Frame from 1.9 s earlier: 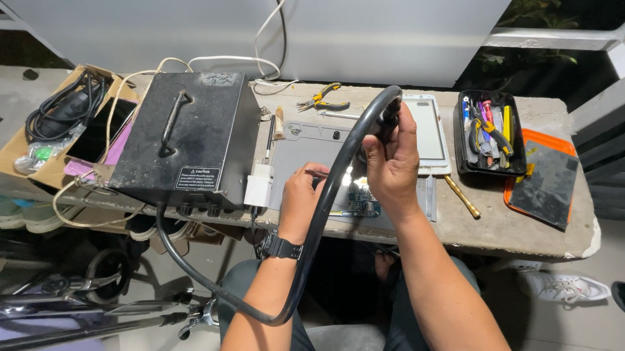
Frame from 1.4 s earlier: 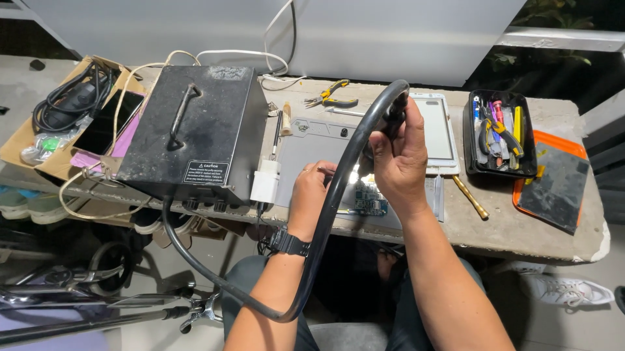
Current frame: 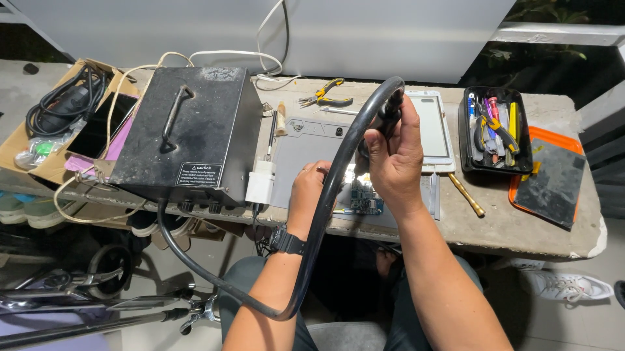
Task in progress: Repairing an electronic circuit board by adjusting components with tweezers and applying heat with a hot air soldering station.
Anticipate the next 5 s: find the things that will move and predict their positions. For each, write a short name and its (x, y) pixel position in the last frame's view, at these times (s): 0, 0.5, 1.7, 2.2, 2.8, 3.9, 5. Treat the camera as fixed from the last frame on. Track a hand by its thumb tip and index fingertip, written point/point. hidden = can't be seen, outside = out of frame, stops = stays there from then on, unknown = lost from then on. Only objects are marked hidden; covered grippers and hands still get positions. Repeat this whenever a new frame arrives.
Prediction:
left hand: (325, 184)/(335, 177) (326, 181)/(337, 177) (329, 186)/(336, 176) (336, 184)/(340, 175) (336, 177)/(340, 175) stops

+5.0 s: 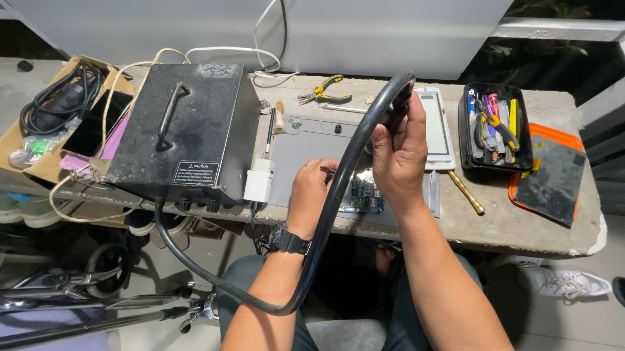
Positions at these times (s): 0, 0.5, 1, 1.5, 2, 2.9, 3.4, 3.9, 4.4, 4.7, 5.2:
right hand: (379, 126)/(406, 88) (386, 120)/(413, 86) stops

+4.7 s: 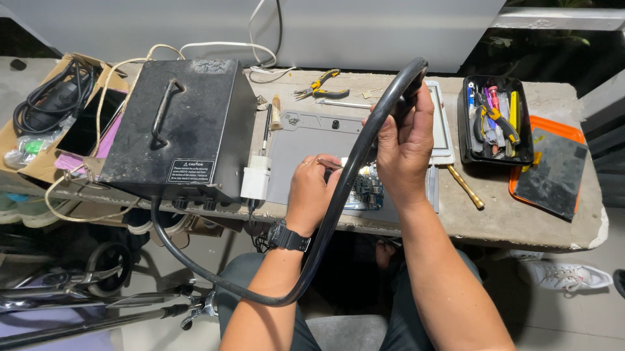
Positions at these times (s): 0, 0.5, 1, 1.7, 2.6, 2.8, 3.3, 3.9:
metal tweezers: (331, 165) (331, 165) (331, 165) (331, 165) (315, 162) (316, 162) (326, 162) (329, 152)
left hand: (340, 172)/(338, 169) (340, 171)/(338, 168) (341, 171)/(338, 168) (341, 172)/(337, 168) (324, 168)/(319, 165) (326, 168)/(321, 165) (335, 169)/(331, 166) (338, 158)/(334, 157)
right hand: (385, 113)/(411, 79) (384, 116)/(411, 81) (386, 115)/(414, 81) (387, 113)/(414, 79) (386, 115)/(415, 80) (384, 116)/(413, 81) (396, 111)/(425, 77) (399, 109)/(431, 73)

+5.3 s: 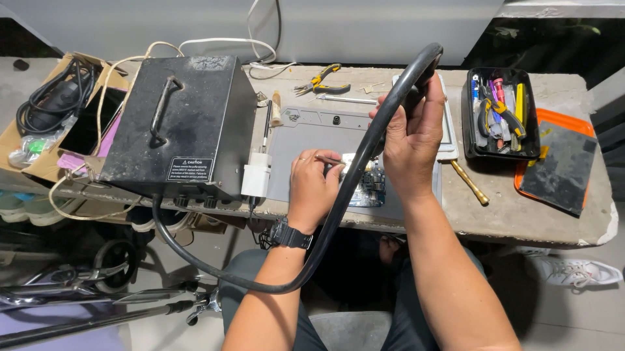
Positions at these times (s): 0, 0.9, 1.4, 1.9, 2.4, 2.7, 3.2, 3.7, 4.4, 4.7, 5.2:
left hand: (343, 167)/(338, 163) (343, 168)/(340, 164) (342, 168)/(339, 164) (342, 168)/(340, 165) (335, 160)/(331, 157) (338, 157)/(334, 154) (334, 158)/(330, 153) (335, 158)/(330, 153) (342, 164)/(337, 161) stops

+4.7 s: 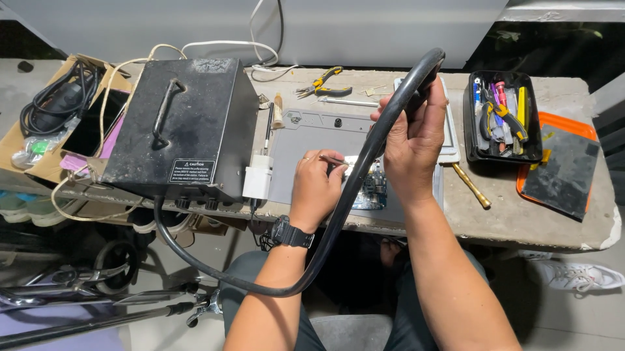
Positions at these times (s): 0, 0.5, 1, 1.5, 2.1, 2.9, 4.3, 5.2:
metal tweezers: (334, 161) (334, 160) (333, 159) (333, 159) (333, 159) (333, 160) (322, 150) (332, 158)
left hand: (346, 168)/(341, 163) (346, 167)/(341, 162) (344, 166)/(340, 163) (345, 167)/(340, 163) (345, 166)/(340, 162) (345, 167)/(340, 163) (335, 157)/(330, 153) (339, 164)/(340, 161)

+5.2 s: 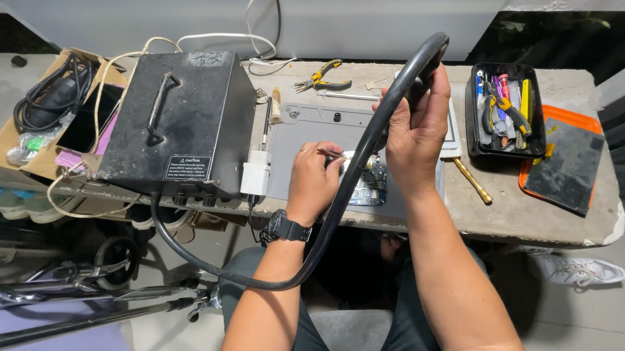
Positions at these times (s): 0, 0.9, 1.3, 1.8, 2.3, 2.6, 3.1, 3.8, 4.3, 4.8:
black hot air gun with hose: (412, 94) (399, 88) (398, 87) (400, 87) (402, 86) (409, 86) (406, 88) (401, 88) stops
metal tweezers: (332, 153) (329, 153) (329, 153) (330, 153) (330, 152) (322, 148) (297, 142) (329, 153) stops
left hand: (339, 159)/(340, 156) (337, 158)/(340, 157) (337, 158)/(340, 155) (338, 158)/(340, 157) (339, 157)/(339, 157) (328, 152)/(328, 154) (308, 144)/(305, 139) (336, 160)/(336, 154) stops
right hand: (398, 96)/(431, 62) (386, 94)/(413, 58) (386, 92)/(413, 57) (388, 92)/(416, 58) (389, 92)/(418, 57) (396, 91)/(428, 52) (392, 92)/(426, 58) (389, 92)/(419, 57) stops

